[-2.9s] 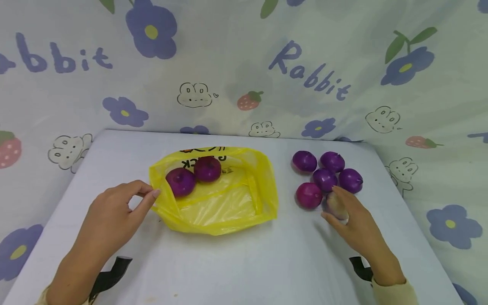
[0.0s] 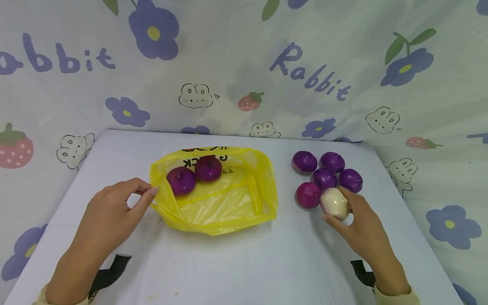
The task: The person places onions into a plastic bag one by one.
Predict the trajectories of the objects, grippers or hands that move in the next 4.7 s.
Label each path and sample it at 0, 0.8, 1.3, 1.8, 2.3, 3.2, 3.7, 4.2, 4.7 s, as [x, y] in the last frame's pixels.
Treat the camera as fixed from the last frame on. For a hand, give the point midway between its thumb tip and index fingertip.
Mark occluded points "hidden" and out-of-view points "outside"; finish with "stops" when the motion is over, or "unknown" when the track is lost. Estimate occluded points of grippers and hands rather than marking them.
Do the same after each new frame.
white peeled onion: [334, 203] [305, 190] [271, 185] [245, 180] [235, 177] [220, 179] [229, 175] stops
right hand: [325, 205] [296, 193] [261, 189] [235, 185] [227, 181] [211, 183] [219, 176] [221, 173] [218, 178]

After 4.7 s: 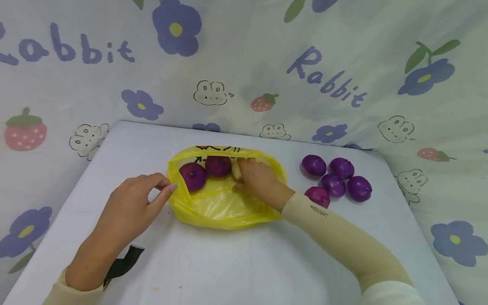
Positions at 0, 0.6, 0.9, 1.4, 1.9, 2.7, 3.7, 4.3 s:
left hand: [163, 191] [163, 190] [162, 190] [163, 191] [162, 191] [156, 187] [146, 179] [144, 176]
right hand: [228, 176] [237, 174] [237, 169] [235, 166] [232, 183] [245, 192] [281, 195] [303, 191]

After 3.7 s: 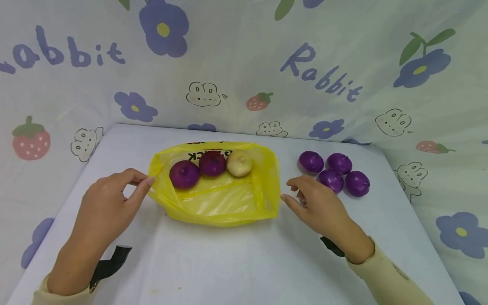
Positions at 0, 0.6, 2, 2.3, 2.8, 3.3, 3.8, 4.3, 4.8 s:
magenta onion: hidden [312, 194] [310, 195] [308, 193] [307, 192] [309, 193] [309, 190] [304, 187] [287, 181]
right hand: [278, 194] [300, 189] [304, 195] [300, 192] [298, 191] [298, 193] [302, 190] [295, 189] [276, 183]

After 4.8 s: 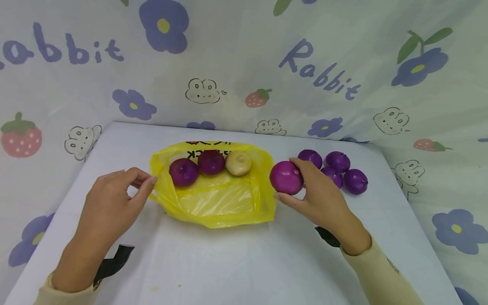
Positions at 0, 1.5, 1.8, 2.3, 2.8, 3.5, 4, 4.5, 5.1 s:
magenta onion: [286, 178] [207, 184] [195, 185] [191, 190] [188, 195] [185, 190] stops
right hand: [275, 180] [197, 187] [184, 188] [182, 193] [178, 199] [179, 193] stops

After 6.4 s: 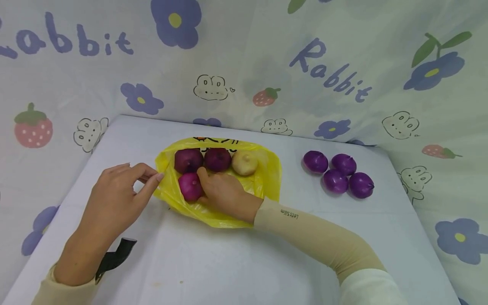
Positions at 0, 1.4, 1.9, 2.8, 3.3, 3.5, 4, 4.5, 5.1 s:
right hand: [192, 189] [194, 188] [202, 194] [238, 204] [270, 213] [284, 209] [308, 202] [327, 191] [333, 181]

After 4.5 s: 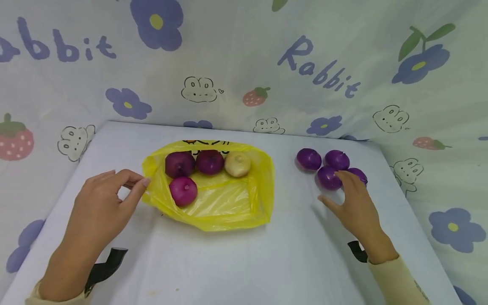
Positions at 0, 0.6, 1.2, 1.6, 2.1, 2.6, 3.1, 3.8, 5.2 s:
purple onion: [329, 178] [329, 178] [327, 178] [327, 179] [327, 181] [324, 182] [321, 182] [314, 184] [266, 191]
right hand: [321, 188] [326, 179] [323, 178] [322, 180] [321, 180] [317, 181] [313, 182] [305, 183] [257, 194]

